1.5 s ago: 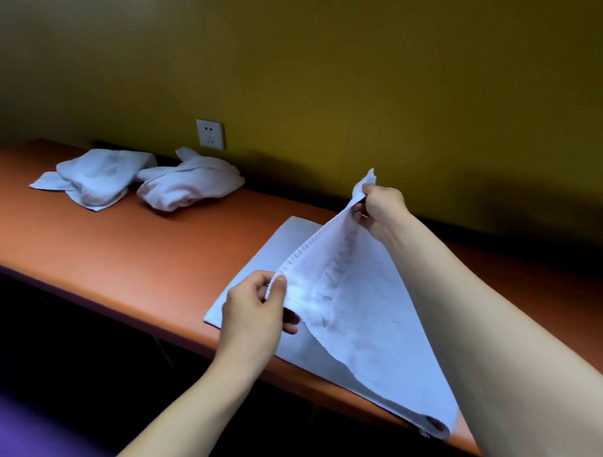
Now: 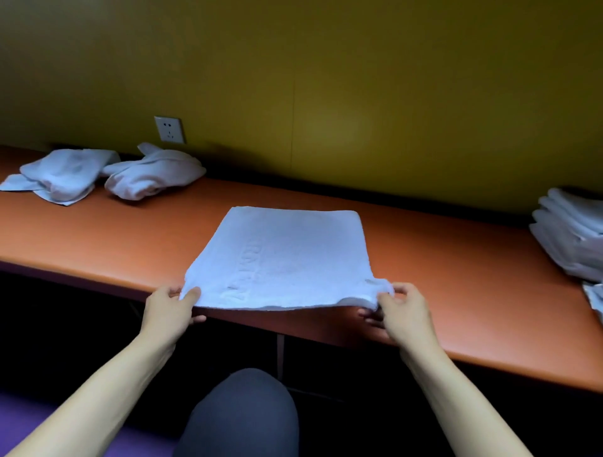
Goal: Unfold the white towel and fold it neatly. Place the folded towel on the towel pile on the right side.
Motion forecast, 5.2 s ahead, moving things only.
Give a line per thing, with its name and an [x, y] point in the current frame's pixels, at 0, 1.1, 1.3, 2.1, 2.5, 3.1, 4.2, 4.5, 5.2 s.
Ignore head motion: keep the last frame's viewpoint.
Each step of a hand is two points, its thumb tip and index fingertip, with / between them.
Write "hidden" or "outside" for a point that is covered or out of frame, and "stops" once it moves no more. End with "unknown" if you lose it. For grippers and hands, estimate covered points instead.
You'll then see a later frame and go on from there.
white towel with hanging loop: [287, 261] [293, 254] [292, 263] [263, 259] [242, 249] [244, 259] [525, 245] [602, 206] outside
left hand: [196, 288]/[189, 290] [218, 218]/[213, 226] [230, 236]/[219, 228] [212, 287]/[211, 275] [181, 276]/[192, 264] [223, 264]/[204, 256] [498, 246]/[495, 221] [595, 208]/[578, 185] outside
right hand: [382, 298]/[381, 289] [366, 216]/[369, 218] [362, 236]/[369, 232] [310, 227]/[320, 240] [195, 275]/[217, 274] [268, 253]/[277, 263] [574, 244]/[563, 236] outside outside

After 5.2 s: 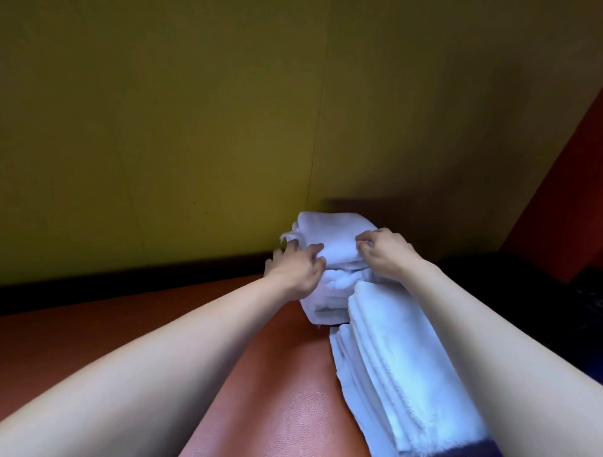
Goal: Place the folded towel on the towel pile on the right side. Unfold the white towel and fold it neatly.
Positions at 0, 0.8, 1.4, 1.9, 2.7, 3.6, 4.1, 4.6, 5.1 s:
white towel with hanging loop: [334, 237] [350, 228] stops
left hand: [321, 255]/[320, 242] [121, 313]/[150, 279] unknown
right hand: [364, 241]/[356, 238] [192, 282]/[203, 245] outside outside outside outside outside outside outside

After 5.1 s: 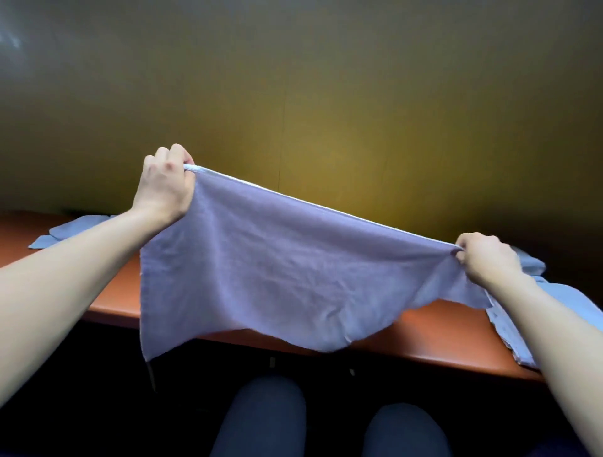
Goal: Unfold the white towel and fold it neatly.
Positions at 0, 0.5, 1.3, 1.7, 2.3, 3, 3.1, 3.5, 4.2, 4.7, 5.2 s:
white terry towel: [297, 269] [315, 287] [317, 313] [320, 316] [320, 306] [317, 295] [319, 295] [320, 300] [308, 291] [289, 285] [264, 305]
left hand: [182, 169]/[186, 168] [186, 195]/[193, 193] [249, 241]/[241, 230] [291, 282]/[281, 270] [303, 272]/[295, 263] [397, 318]/[394, 317] [382, 309]/[385, 309] [418, 360]/[409, 343] [373, 290]/[379, 291] [260, 268]/[270, 284] [189, 300]/[194, 314]
right hand: [462, 252]/[461, 256] [474, 239]/[464, 232] [405, 268]/[415, 258] [400, 290]/[405, 281] [419, 284]/[423, 278] [436, 309]/[433, 308] [445, 311]/[444, 303] [430, 294]/[447, 303] [406, 256]/[406, 260] [309, 221]/[311, 216] [248, 236]/[252, 235]

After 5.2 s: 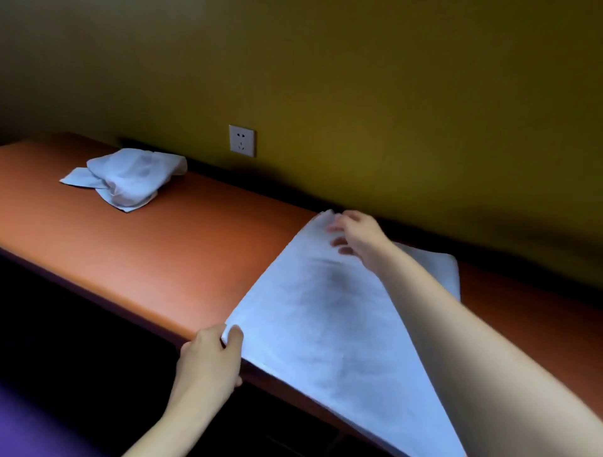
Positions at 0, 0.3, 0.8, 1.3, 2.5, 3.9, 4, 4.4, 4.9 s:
white terry towel: [344, 325] [346, 319] [349, 321] [373, 341] [384, 360] [376, 329] [363, 330] [324, 321] [330, 319]
left hand: [234, 323]/[240, 350] [231, 325]/[224, 340] [244, 331]/[219, 323] [253, 394]/[243, 353] [303, 302]/[295, 320] [310, 372]/[302, 344] [301, 381]/[299, 348] [300, 384]/[303, 349] [274, 338]/[282, 342]
right hand: [339, 217]/[342, 214] [425, 357]/[419, 353] outside outside/[533, 449] [529, 318]/[515, 323] [488, 330]/[503, 344] [463, 308]/[470, 330] [326, 299]/[333, 318] [365, 307]/[349, 303]

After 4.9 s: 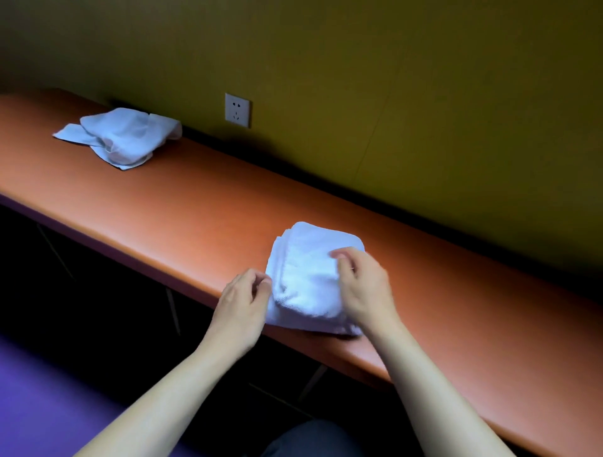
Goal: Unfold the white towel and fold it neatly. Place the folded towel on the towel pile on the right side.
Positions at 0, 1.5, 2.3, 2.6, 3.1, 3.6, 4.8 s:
white terry towel: [313, 275] [578, 368] outside outside outside stops
left hand: [264, 280]/[271, 285] outside outside outside outside [532, 335]/[511, 307] [149, 202]/[146, 182]
right hand: [344, 257]/[331, 255] outside outside outside outside [568, 341]/[559, 305] [188, 215]/[197, 198]

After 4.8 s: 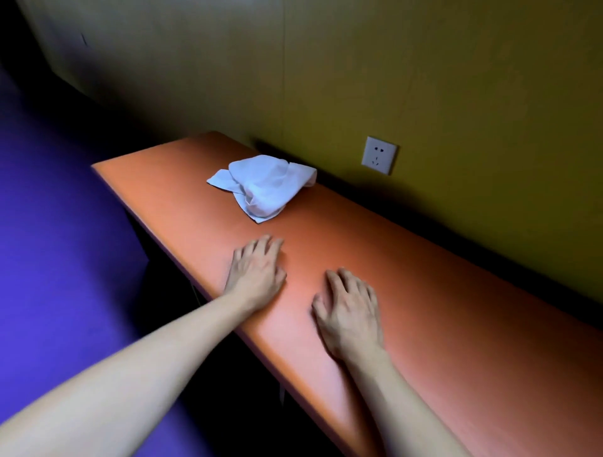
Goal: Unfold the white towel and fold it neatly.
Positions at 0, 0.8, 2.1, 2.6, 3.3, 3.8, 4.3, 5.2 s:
thin white towel: [264, 185] [312, 229] outside outside outside outside outside outside
left hand: [279, 270]/[278, 243] [303, 279]/[317, 273] outside/[579, 417] outside outside/[542, 436] [490, 325]/[486, 316] [520, 324]/[497, 290] unknown
right hand: [320, 297]/[330, 272] [340, 297]/[351, 262] outside unknown

